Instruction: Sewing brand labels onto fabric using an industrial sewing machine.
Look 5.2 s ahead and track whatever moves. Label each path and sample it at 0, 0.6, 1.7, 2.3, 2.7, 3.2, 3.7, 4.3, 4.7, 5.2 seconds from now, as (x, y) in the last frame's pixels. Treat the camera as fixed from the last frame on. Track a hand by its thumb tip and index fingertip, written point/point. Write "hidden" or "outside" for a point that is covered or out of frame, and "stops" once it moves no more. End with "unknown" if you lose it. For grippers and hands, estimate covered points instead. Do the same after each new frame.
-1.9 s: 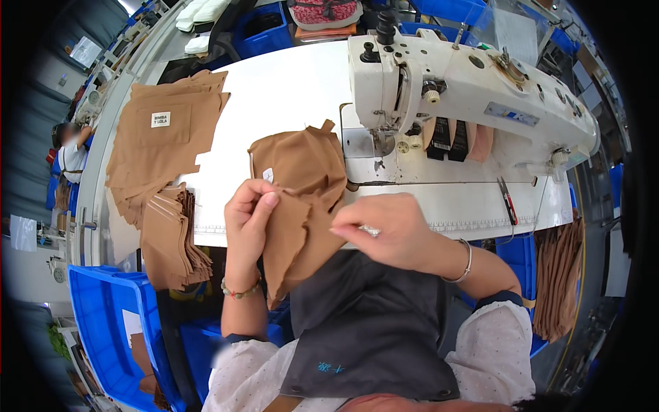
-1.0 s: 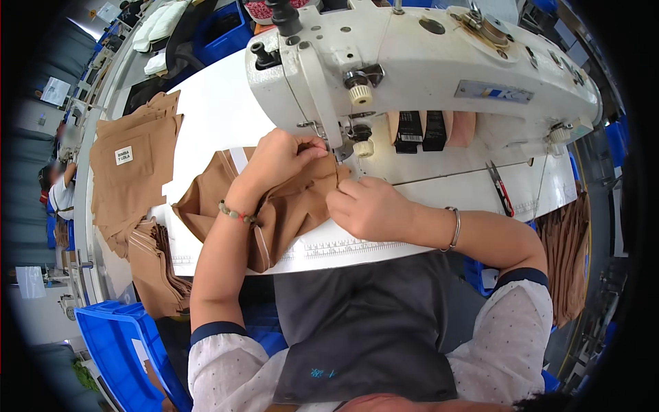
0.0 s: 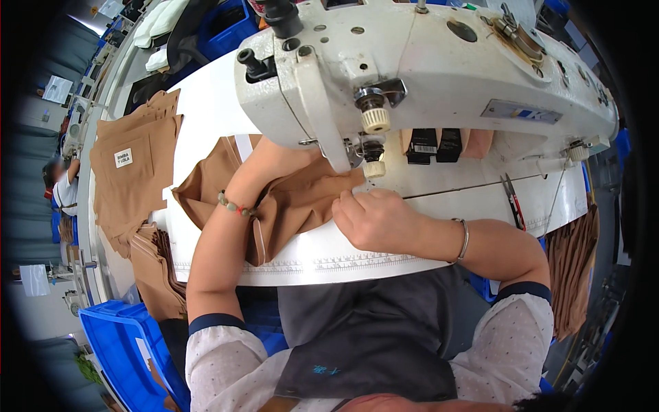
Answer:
brown sewn fabric pouch: (283, 201) (287, 201) (243, 164) (236, 154) (236, 155) (229, 210) (247, 230) (310, 243) (359, 252) (608, 256)
left hand: (323, 145)/(329, 128) (311, 157)/(310, 136) (330, 173)/(329, 149) (326, 155)/(322, 150) (328, 158)/(323, 149) (307, 213)/(306, 184) (181, 227)/(188, 223) (224, 205)/(212, 194) (213, 203)/(199, 194) (214, 202)/(207, 196)
right hand: (350, 215)/(344, 203) (349, 212)/(351, 204) (350, 189)/(348, 180) (355, 188)/(349, 176) (355, 189)/(347, 175) (348, 196)/(345, 187) (298, 218)/(299, 209) (375, 275)/(386, 251) (352, 296)/(345, 285) unknown

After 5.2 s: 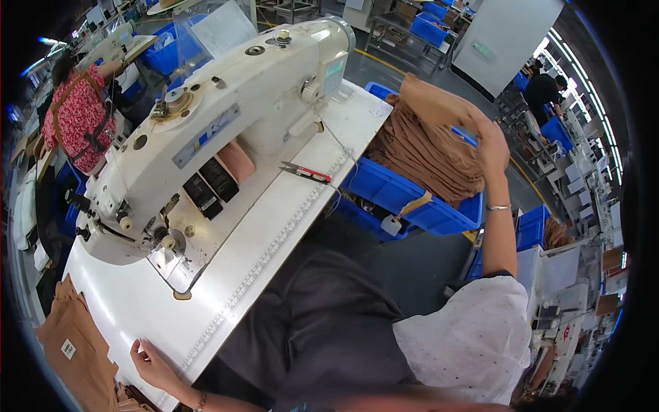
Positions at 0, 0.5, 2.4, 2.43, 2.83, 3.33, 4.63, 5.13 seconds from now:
brown sewn fabric pouch: (441, 106) (430, 140) hidden hidden hidden hidden hidden hidden
brown fabric panel with white logo patch: (76, 350) (76, 350) (183, 325) (182, 324) (183, 325) (179, 277) (253, 323) hidden
brown fabric panel with white stripe: outside outside outside outside outside (189, 350) (181, 350) (241, 374)
left hand: (141, 342)/(136, 342) (141, 342)/(138, 344) (150, 409)/(139, 409) outside (125, 407)/(132, 408) (170, 299)/(158, 306) (184, 305)/(168, 308) (211, 376)/(196, 372)
right hand: (481, 130)/(474, 107) (429, 152)/(438, 132) (215, 334)/(183, 314) (216, 334)/(183, 313) (216, 332)/(183, 311) (217, 336)/(192, 312) (200, 297)/(196, 270) (260, 322)/(273, 307)

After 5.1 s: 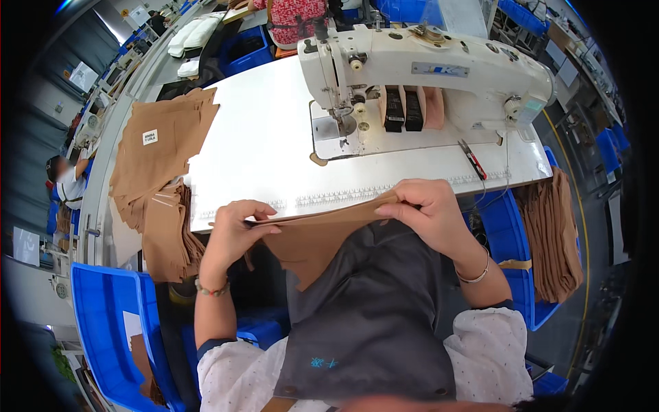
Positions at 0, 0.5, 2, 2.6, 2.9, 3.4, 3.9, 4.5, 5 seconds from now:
brown fabric panel with white stripe: (314, 239) (288, 221) (299, 185) (300, 181) (300, 181) (302, 183) (301, 182) (300, 182) (295, 175)
left hand: (275, 229)/(269, 215) (226, 169)/(230, 160) (336, 144)/(331, 147) (333, 146)/(332, 150) (333, 152)/(331, 154) (331, 154)/(328, 154) (332, 154)/(328, 154) (336, 150)/(335, 151) (294, 125)/(292, 126)
right hand: (380, 209)/(396, 210) (347, 173)/(350, 178) (342, 157)/(339, 157) (347, 147)/(341, 155) (347, 153)/(339, 153) (349, 155)/(344, 155) (345, 152)/(341, 154) (345, 153)/(343, 157) (342, 187)/(336, 177)

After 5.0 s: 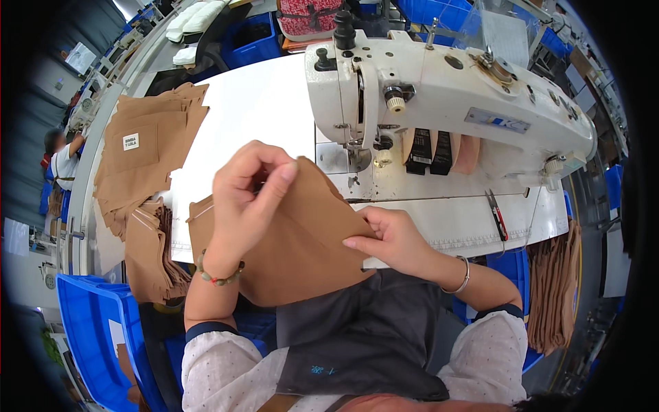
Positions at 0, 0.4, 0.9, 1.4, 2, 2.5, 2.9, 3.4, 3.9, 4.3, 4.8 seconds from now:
brown fabric panel with white stripe: (288, 237) (278, 269) (227, 234) (277, 223) (276, 216) (277, 217) (281, 219) stops
left hand: (292, 168)/(289, 169) (197, 224)/(200, 221) (269, 140)/(268, 138) (342, 162)/(341, 169) (343, 169)/(342, 170) (343, 171)/(339, 171) (342, 163)/(337, 166) (343, 156)/(339, 154) (343, 155)/(339, 152) (343, 155)/(341, 150) (344, 158)/(333, 151)
right hand: (346, 243)/(339, 225) (348, 271)/(353, 263) (258, 270)/(267, 272) (368, 200)/(367, 194) (362, 198)/(356, 187) (361, 196)/(357, 185) (363, 194)/(356, 183) (365, 188)/(355, 172) (367, 185)/(356, 174) (364, 184)/(355, 170) (360, 210)/(355, 197)

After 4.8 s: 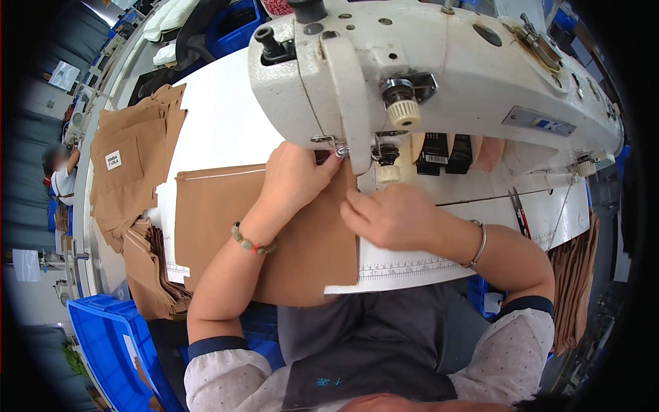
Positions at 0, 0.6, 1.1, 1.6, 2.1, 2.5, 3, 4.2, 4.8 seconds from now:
brown fabric panel with white stripe: (278, 235) (279, 235) (281, 228) (277, 219) (273, 216) (268, 219) (267, 218) (258, 216) (258, 216)
black barcode label: (435, 151) (435, 151) (435, 151) (435, 151) (435, 151) (435, 151) (435, 151) (433, 149) (356, 210)
left hand: (341, 157)/(328, 148) (331, 161)/(324, 151) (335, 162)/(324, 145) (318, 147)/(314, 130) (268, 156)/(264, 138) (313, 192)/(316, 178) (305, 196)/(316, 174) (321, 217)/(313, 197) (360, 196)/(361, 209)
right hand: (364, 219)/(357, 205) (363, 244)/(359, 228) (361, 243)/(357, 226) (360, 221)/(356, 205) (361, 229)/(354, 209) (362, 228)/(358, 213) (363, 225)/(360, 210) (445, 167)/(441, 154) (385, 243)/(389, 238)

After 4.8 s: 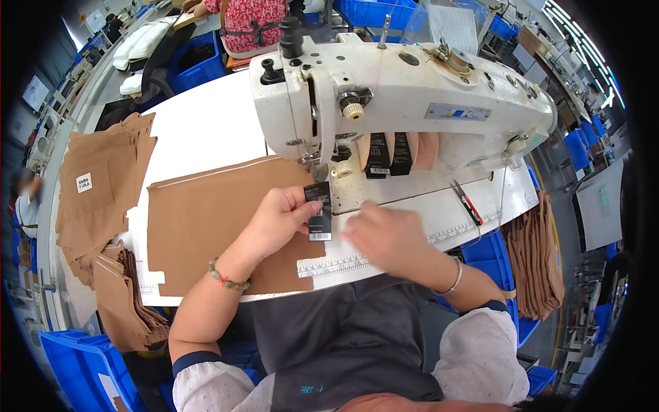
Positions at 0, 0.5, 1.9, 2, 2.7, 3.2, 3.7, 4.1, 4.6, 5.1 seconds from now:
brown fabric panel with white stripe: (232, 225) (232, 225) (232, 225) (232, 225) (232, 225) (232, 225) (233, 225) (233, 224) (241, 236) (243, 235)
black barcode label: (319, 211) (314, 213) (306, 196) (306, 196) (303, 199) (305, 225) (322, 235) (335, 243) (303, 202) (304, 202)
left hand: (321, 203)/(322, 215) (315, 206)/(317, 209) (288, 204)/(288, 190) (291, 204)/(290, 191) (292, 204)/(292, 196) (303, 227)/(297, 223) (339, 317)/(336, 313) (324, 257)/(324, 257) (298, 196)/(294, 196) (299, 196)/(294, 197)
right hand: (348, 240)/(351, 236) (402, 178)/(406, 172) (329, 202)/(329, 195) (329, 202)/(330, 194) (328, 203)/(328, 197) (328, 248)/(330, 233) (321, 247)/(314, 243) (314, 218)/(310, 213) (331, 186)/(344, 185) (333, 257)/(324, 246)

